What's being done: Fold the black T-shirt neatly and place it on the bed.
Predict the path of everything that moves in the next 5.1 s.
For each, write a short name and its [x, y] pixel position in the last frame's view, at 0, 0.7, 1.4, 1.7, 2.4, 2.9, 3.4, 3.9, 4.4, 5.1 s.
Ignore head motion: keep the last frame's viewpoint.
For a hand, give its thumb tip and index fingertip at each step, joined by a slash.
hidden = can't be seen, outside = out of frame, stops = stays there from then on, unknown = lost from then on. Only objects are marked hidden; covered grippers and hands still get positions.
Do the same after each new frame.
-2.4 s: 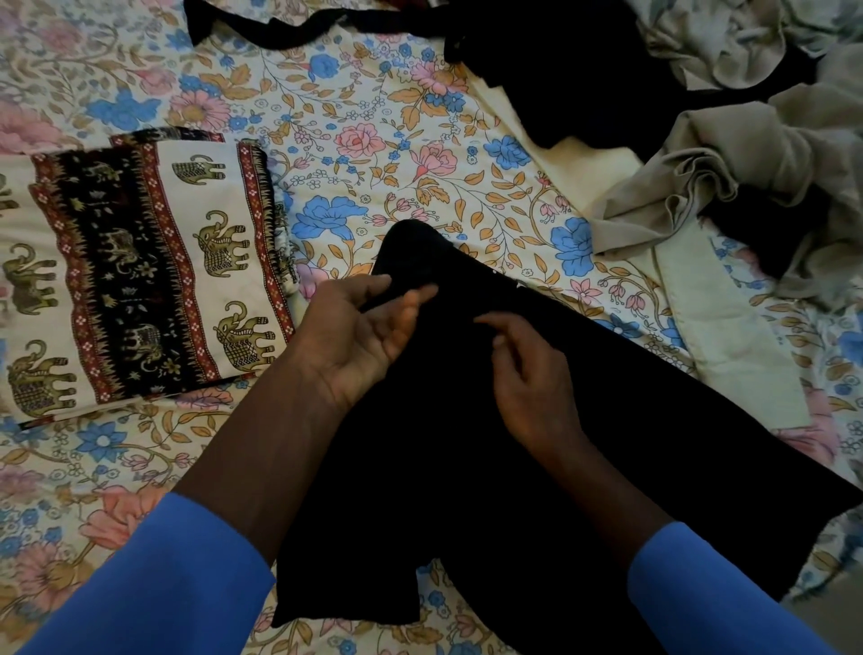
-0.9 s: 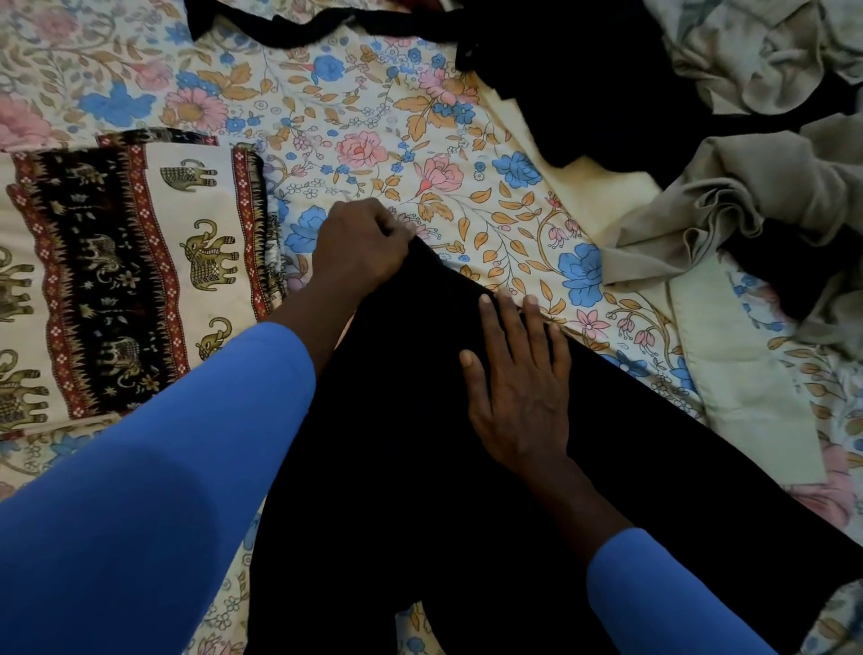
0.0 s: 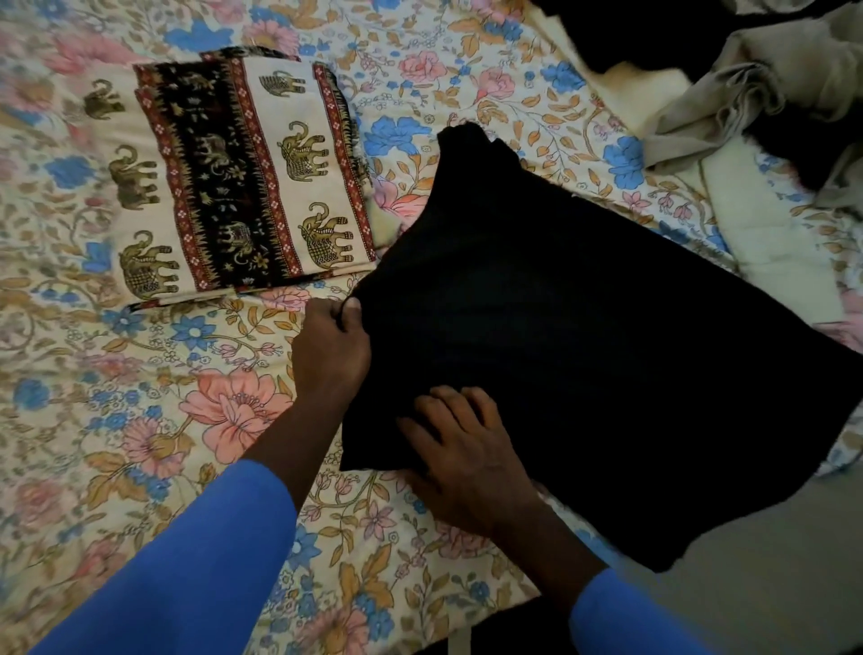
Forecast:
black T-shirt with white lettering: [580, 344] [629, 354] [629, 331] [630, 326] [629, 305] [632, 312] [603, 299] [634, 315] [604, 303] [635, 300]
left hand: [347, 296]/[341, 313] [425, 283]/[427, 274] [604, 348]/[652, 298] [610, 399]/[635, 375] [651, 336]/[649, 307] [563, 247]/[577, 223] [588, 402]/[588, 371] [489, 241]/[480, 210] [426, 207]/[425, 201] [485, 243]/[472, 218]
right hand: [409, 461]/[411, 415] [454, 420]/[487, 377] [767, 470]/[815, 495] [715, 534]/[706, 545] [803, 447]/[803, 463] [724, 415]/[786, 398] [809, 541]/[777, 536] [672, 342]/[673, 330] [536, 156]/[541, 152] [540, 174]/[563, 182]

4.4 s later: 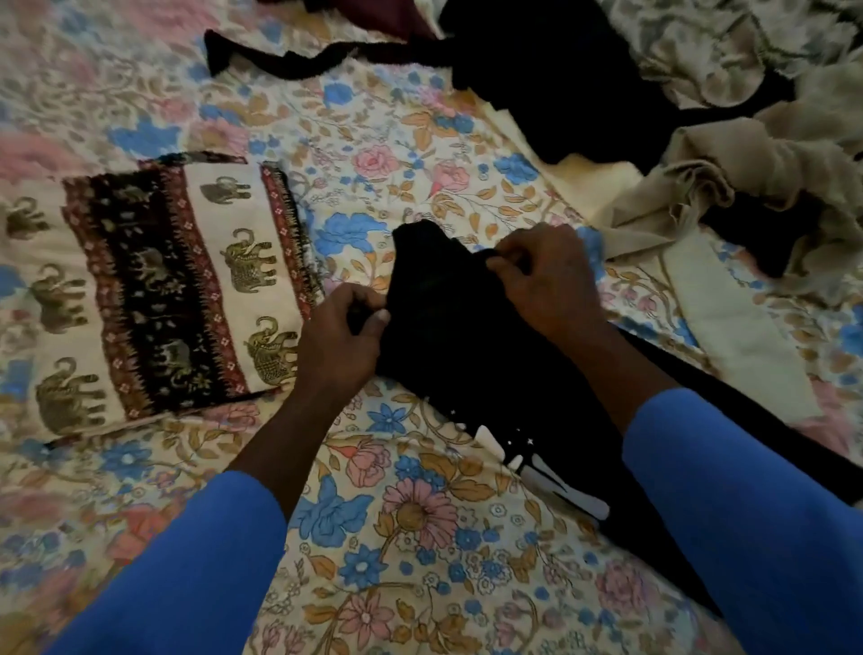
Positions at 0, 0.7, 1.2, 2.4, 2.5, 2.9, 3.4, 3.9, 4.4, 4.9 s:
black T-shirt with white lettering: [573, 412] [607, 414] [585, 409] [571, 410] [573, 409] [554, 388] [538, 386] [517, 368] [511, 366] [506, 355]
left hand: [381, 313]/[379, 307] [445, 346]/[431, 319] [436, 355]/[424, 329] [461, 317]/[431, 274] [458, 317]/[431, 270] [522, 403]/[510, 334] [598, 448]/[599, 382] [501, 398]/[493, 338] [486, 399]/[489, 338] [443, 365]/[438, 335]
right hand: [492, 258]/[498, 250] [497, 277]/[523, 280] [422, 403]/[424, 363] [590, 359]/[595, 340] [534, 381]/[542, 342] [675, 459]/[744, 443] [783, 502]/[817, 526] [589, 396]/[638, 366] [586, 448]/[637, 423] [591, 345]/[621, 318]

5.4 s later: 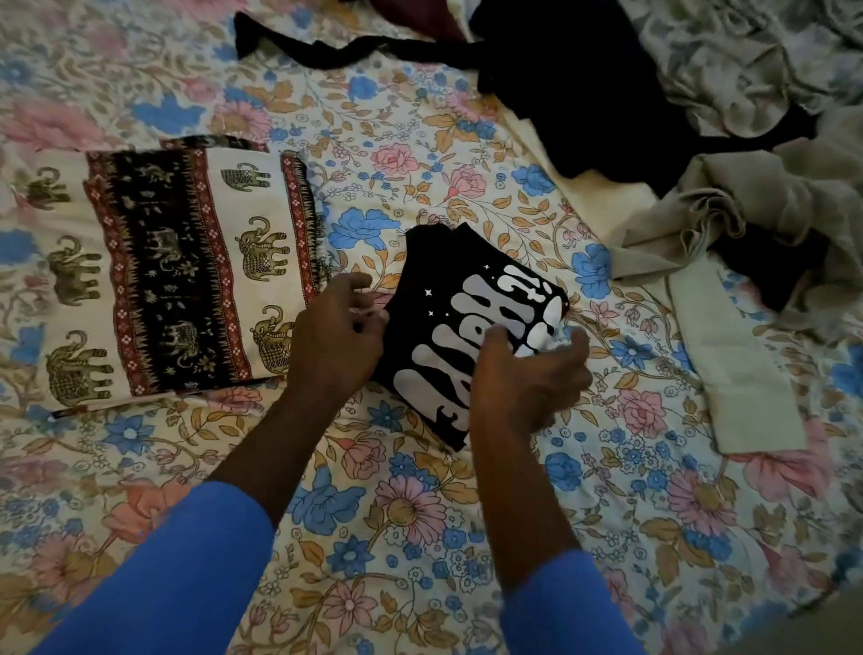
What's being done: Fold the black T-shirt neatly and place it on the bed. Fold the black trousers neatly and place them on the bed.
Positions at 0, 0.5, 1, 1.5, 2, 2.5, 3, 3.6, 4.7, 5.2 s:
black T-shirt with white lettering: [465, 331] [435, 316] [390, 115] [382, 193] stops
black trousers: [580, 88] [580, 88] [580, 88] [580, 88] [573, 50] outside hidden hidden hidden hidden
left hand: [380, 312]/[369, 285] [466, 287]/[452, 274] [365, 187]/[371, 191] [466, 312]/[435, 286] [472, 319]/[441, 285] unknown
right hand: [489, 326]/[556, 328] [553, 265]/[465, 271] [529, 171]/[487, 198] [526, 209]/[541, 189] [650, 89]/[641, 114] unknown

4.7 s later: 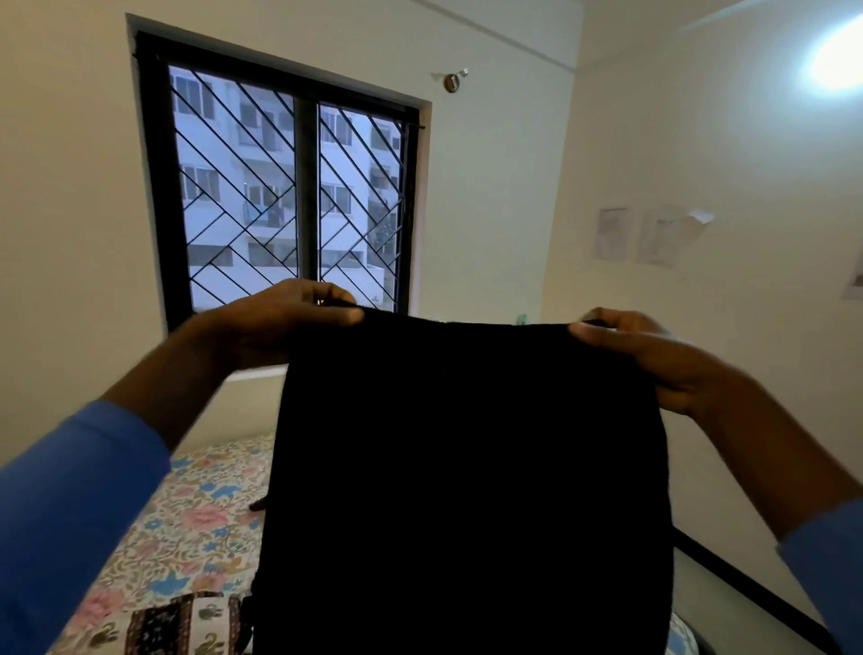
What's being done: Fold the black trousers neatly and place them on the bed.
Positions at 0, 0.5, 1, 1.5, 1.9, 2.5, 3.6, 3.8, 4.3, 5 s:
black trousers: [465, 500] outside outside outside [499, 615] [563, 611] outside outside outside outside
left hand: [358, 330]/[351, 335] [448, 531]/[443, 523] [430, 575]/[450, 569] [452, 572]/[453, 552] [524, 491]/[502, 465] [661, 324]/[668, 235] outside outside outside [60, 486]/[81, 484]
right hand: [564, 348]/[563, 357] [443, 540]/[442, 541] [452, 585]/[453, 562] [531, 534]/[518, 517] [644, 452]/[628, 439] [670, 231]/[733, 203] [596, 450]/[591, 521] [596, 455]/[602, 537] [754, 500]/outside [556, 529]/[553, 635]

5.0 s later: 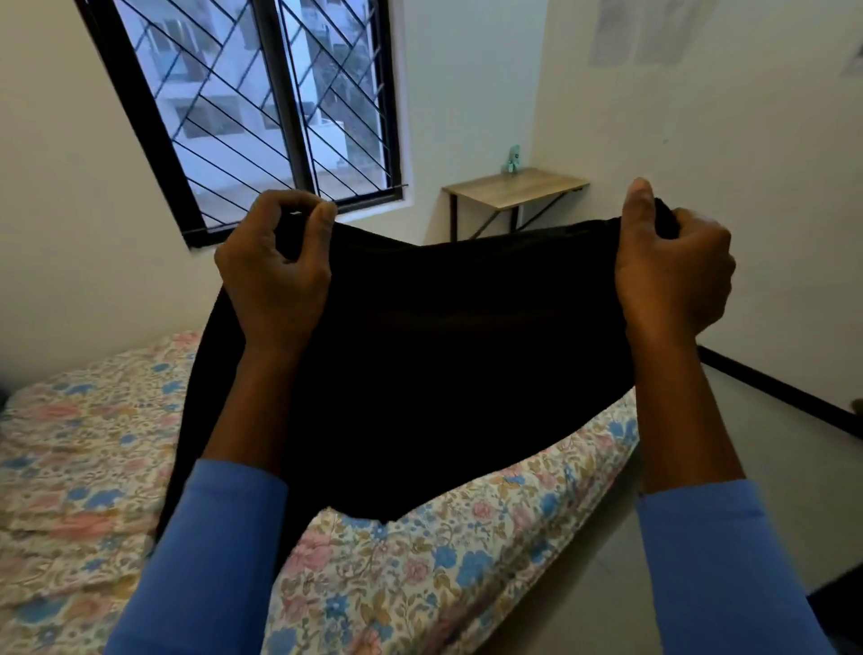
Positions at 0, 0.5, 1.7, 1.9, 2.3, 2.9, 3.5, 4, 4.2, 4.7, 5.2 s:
black trousers: [418, 371] [468, 448] [464, 458] [464, 453] [464, 448] [468, 444] [459, 449] [451, 456] stops
left hand: [333, 205]/[329, 214] [446, 406]/[456, 394] [563, 493]/[531, 480] [543, 490]/[526, 475] [541, 471]/[529, 472] [524, 449]/[521, 445] [462, 473]/[452, 451] [469, 499]/[455, 485] [460, 487]/[452, 468] [475, 509]/[470, 505] [365, 558]/[357, 550]
right hand: [643, 186]/[635, 251] [564, 361]/[573, 393] [531, 450]/[527, 446] [518, 428]/[518, 426] [512, 419]/[511, 418] [508, 412]/[508, 411] [537, 436]/[527, 430] [547, 441]/[542, 434] [548, 440]/[545, 434] [563, 432]/[556, 427] [445, 498]/[435, 493]

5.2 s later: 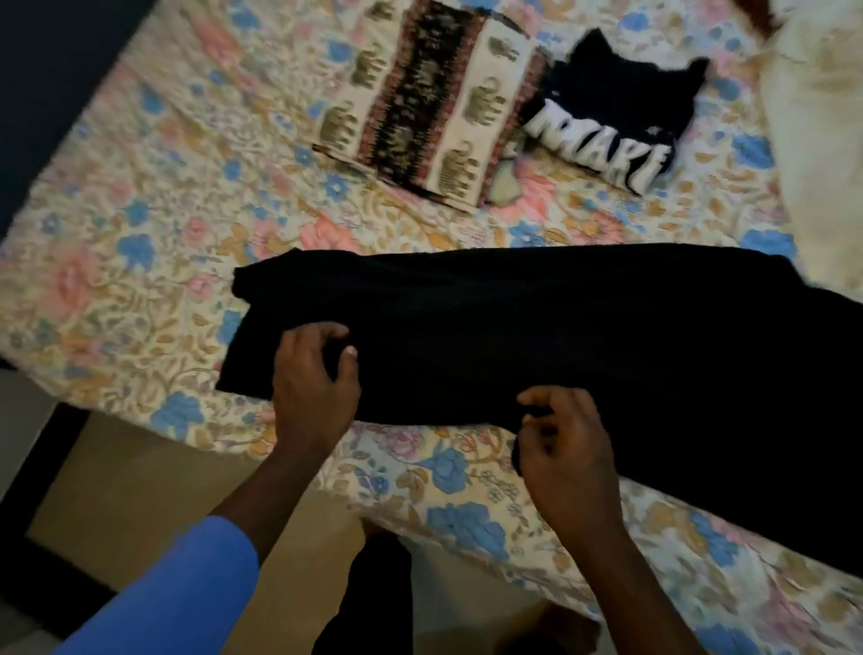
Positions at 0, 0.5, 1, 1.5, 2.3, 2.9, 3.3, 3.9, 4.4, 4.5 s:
black trousers: [620, 358] [533, 321] [479, 322] [470, 317] [494, 326] [467, 320] [469, 323] [434, 294] [459, 294] [455, 287]
left hand: [337, 353]/[335, 333] [289, 268]/[296, 252] [272, 258]/[266, 261] [311, 262]/[306, 251] [288, 184]/[290, 170] [314, 215]/[312, 203] [337, 167]/[349, 163] [223, 194]/[243, 184] [302, 211]/[278, 189] [296, 236]/[276, 196]
right hand: [523, 413]/[516, 389] [459, 265]/[460, 253] [328, 310]/[339, 286] [328, 276]/[331, 288] [393, 276]/[398, 259] [399, 173]/[403, 183] [387, 205]/[390, 184] [448, 166]/[454, 160] [351, 208]/[365, 173] [337, 197]/[351, 173]

